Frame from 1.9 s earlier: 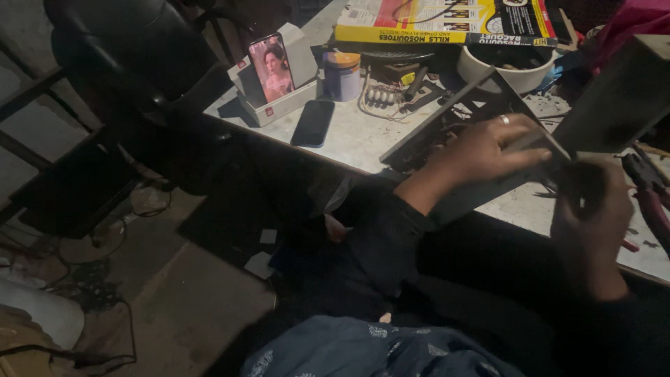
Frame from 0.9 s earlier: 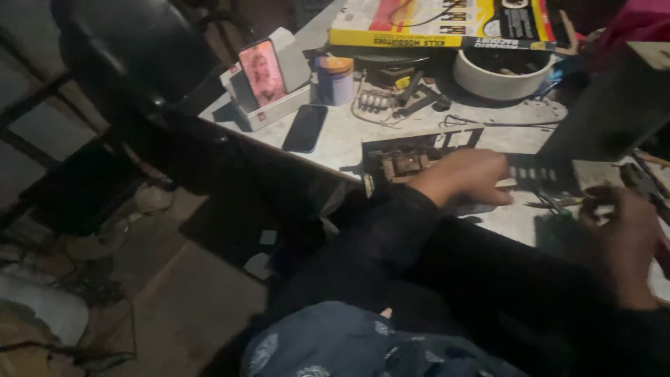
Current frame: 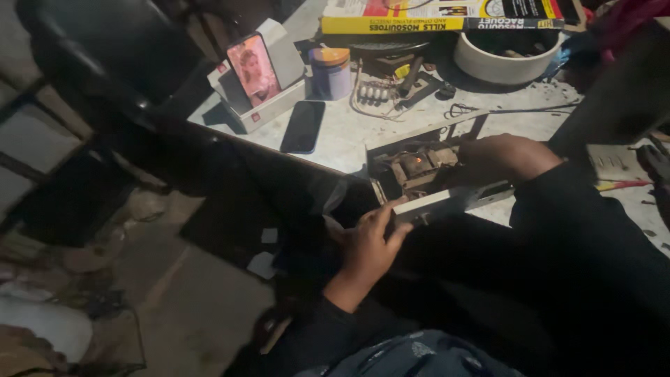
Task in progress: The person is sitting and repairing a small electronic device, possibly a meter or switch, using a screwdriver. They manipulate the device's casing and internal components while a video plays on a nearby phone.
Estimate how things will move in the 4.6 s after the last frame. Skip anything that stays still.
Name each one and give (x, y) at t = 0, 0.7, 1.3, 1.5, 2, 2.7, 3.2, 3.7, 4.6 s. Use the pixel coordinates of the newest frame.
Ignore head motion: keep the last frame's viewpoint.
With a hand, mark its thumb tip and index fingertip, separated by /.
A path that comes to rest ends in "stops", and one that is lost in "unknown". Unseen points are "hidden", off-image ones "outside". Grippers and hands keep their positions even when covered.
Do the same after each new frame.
open metal chassis with transformer: (434, 176) (435, 188) (435, 182) (436, 161) (452, 151) stops
small black panel meter with wires: hidden (493, 135) (589, 131) (546, 174) (448, 217) (440, 216) (440, 228) (441, 214) (447, 222)
left hand: (410, 226)/(403, 200) (435, 263)/(430, 230) (427, 245)/(423, 220) (417, 208)/(402, 185) (454, 236)/(437, 193) (459, 246)/(424, 184) (455, 257)/(436, 195) (427, 223)/(423, 192) (438, 247)/(433, 202)
right hand: (451, 179)/(463, 163) (493, 120)/(494, 116) (624, 111)/(576, 102) (572, 176)/(572, 139) (474, 225)/(478, 206) (525, 203)/(517, 187) (453, 259)/(447, 207) (454, 242)/(452, 185) (461, 251)/(444, 199)

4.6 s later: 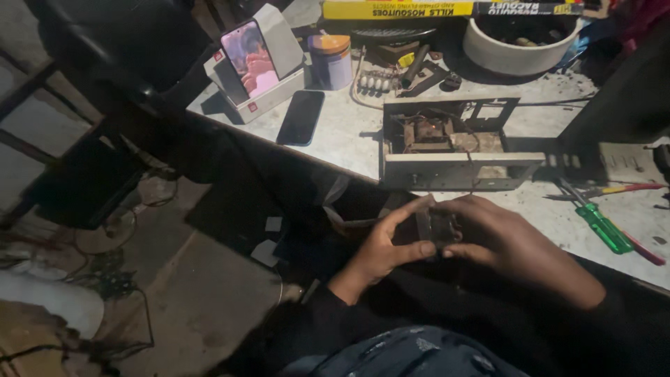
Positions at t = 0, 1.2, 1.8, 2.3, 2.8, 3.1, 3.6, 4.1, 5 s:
small black panel meter with wires: (438, 227) (427, 276) (434, 318) (428, 303) (425, 293) (440, 309) (443, 313) (470, 323) (459, 308)
left hand: (426, 254)/(425, 205) (405, 261)/(407, 237) (414, 309)/(431, 301) (428, 321)/(419, 277) (420, 307)/(410, 273) (440, 337)/(427, 288) (449, 358)/(436, 303) (452, 371)/(431, 302) (478, 362)/(448, 290)
right hand: (451, 259)/(436, 203) (431, 314)/(441, 268) (471, 319)/(438, 284) (450, 325)/(450, 277) (473, 307)/(470, 280) (446, 326)/(454, 281) (450, 311)/(453, 291) (496, 283)/(464, 283) (488, 276)/(462, 273)

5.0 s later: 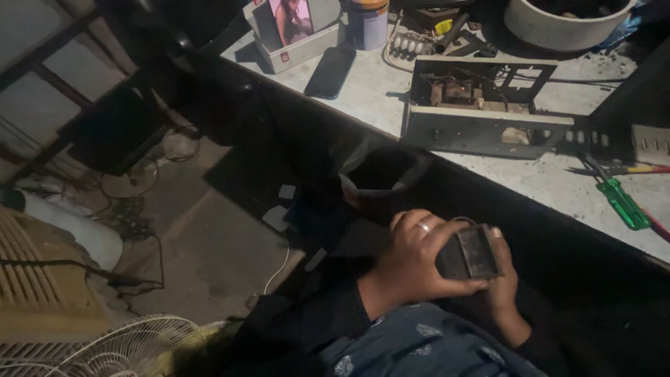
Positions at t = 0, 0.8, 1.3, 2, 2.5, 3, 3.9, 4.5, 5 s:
small black panel meter with wires: (469, 253) (435, 249) (429, 231) (401, 212) (400, 210) (391, 210) (390, 202) (390, 200) (387, 205)
small green-handled screwdriver: (613, 193) (613, 193) (613, 193) (601, 221) (527, 241) (445, 264) (435, 265) (438, 248) (437, 244)
left hand: (482, 289)/(463, 227) (405, 206)/(455, 229) (385, 195)/(447, 212) (362, 184)/(417, 183) (368, 174)/(419, 189) (353, 176)/(400, 182) (403, 210)/(400, 187) (412, 204)/(400, 185) (394, 190)/(397, 183)
right hand: (500, 233)/(475, 231) (455, 241)/(457, 215) (623, 197)/(636, 187) (594, 231)/(592, 217) (451, 292)/(431, 243) (452, 280)/(433, 254) (442, 274)/(427, 264) (452, 278)/(449, 241) (456, 296)/(441, 240)

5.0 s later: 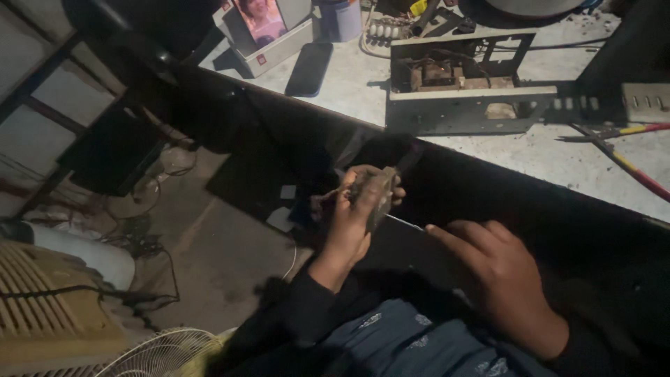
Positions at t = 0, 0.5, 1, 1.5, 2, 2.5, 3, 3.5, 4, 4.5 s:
small green-handled screwdriver: (427, 230) (430, 233) (432, 231) (435, 232) (440, 233) (439, 235) (438, 238) (437, 238) (434, 241) (433, 232)
left hand: (377, 181)/(382, 173) (360, 175)/(389, 175) (379, 178)/(384, 174) (378, 178)/(381, 174) (384, 183)/(383, 172) stops
right hand: (454, 281)/(432, 226) (461, 269)/(438, 226) (454, 266)/(441, 223) (457, 257)/(444, 221) (454, 263)/(448, 225) (451, 268)/(444, 223) (441, 260)/(446, 237) (442, 258)/(437, 228) (447, 268)/(442, 226) (452, 266)/(441, 228)

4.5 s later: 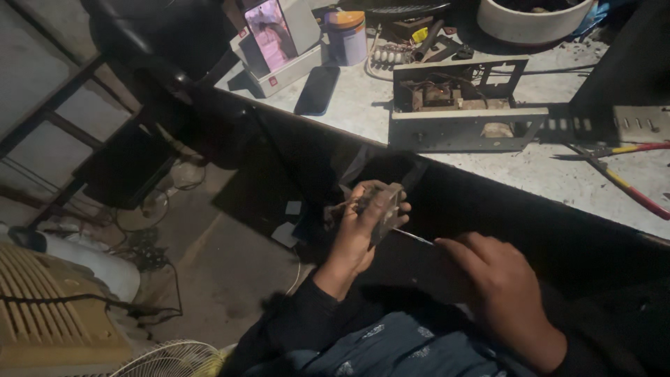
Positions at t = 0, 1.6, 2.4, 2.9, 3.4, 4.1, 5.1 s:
small black panel meter with wires: (381, 208) (374, 213) (344, 228) (347, 230) (342, 228) (341, 227) (355, 219)
small green-handled screwdriver: (433, 244) (437, 258) hidden hidden hidden (430, 278) (441, 281)
left hand: (383, 196)/(387, 190) (337, 189)/(386, 187) (319, 207)/(352, 203) (322, 210)/(356, 208) (317, 210)/(349, 204) (305, 211)/(341, 200) (311, 205)/(359, 189)
right hand: (452, 277)/(442, 240) (446, 272)/(433, 252) unknown

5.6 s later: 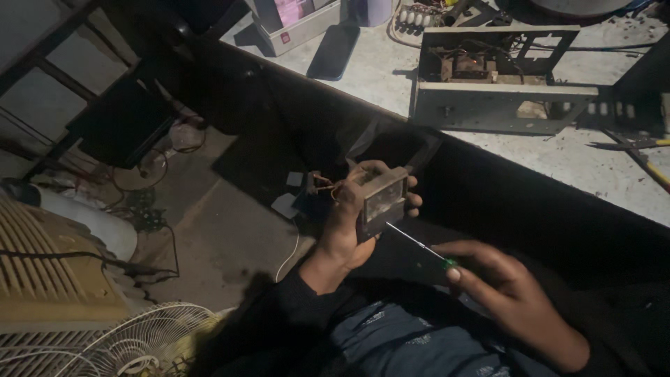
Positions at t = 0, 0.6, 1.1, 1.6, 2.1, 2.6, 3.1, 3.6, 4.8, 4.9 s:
small green-handled screwdriver: (446, 261) (441, 242) (444, 243) (447, 252) (448, 256) (443, 251) (439, 242) (440, 241) (444, 241) (447, 241)
left hand: (346, 195)/(391, 174) (401, 202)/(395, 176) (399, 202)/(393, 173) (396, 202)/(393, 173) (400, 203)/(395, 174) (398, 200)/(396, 173) (395, 197)/(394, 174) (392, 196)/(394, 176) (350, 169)/(407, 181) (351, 170)/(407, 179)
right hand: (454, 276)/(437, 255) (455, 269)/(444, 237) (456, 277)/(450, 238) (452, 270)/(450, 244) (454, 271)/(447, 252) (456, 275)/(446, 249) (459, 279)/(449, 238) (461, 278)/(449, 237) (452, 261)/(445, 240) (452, 260)/(446, 239)

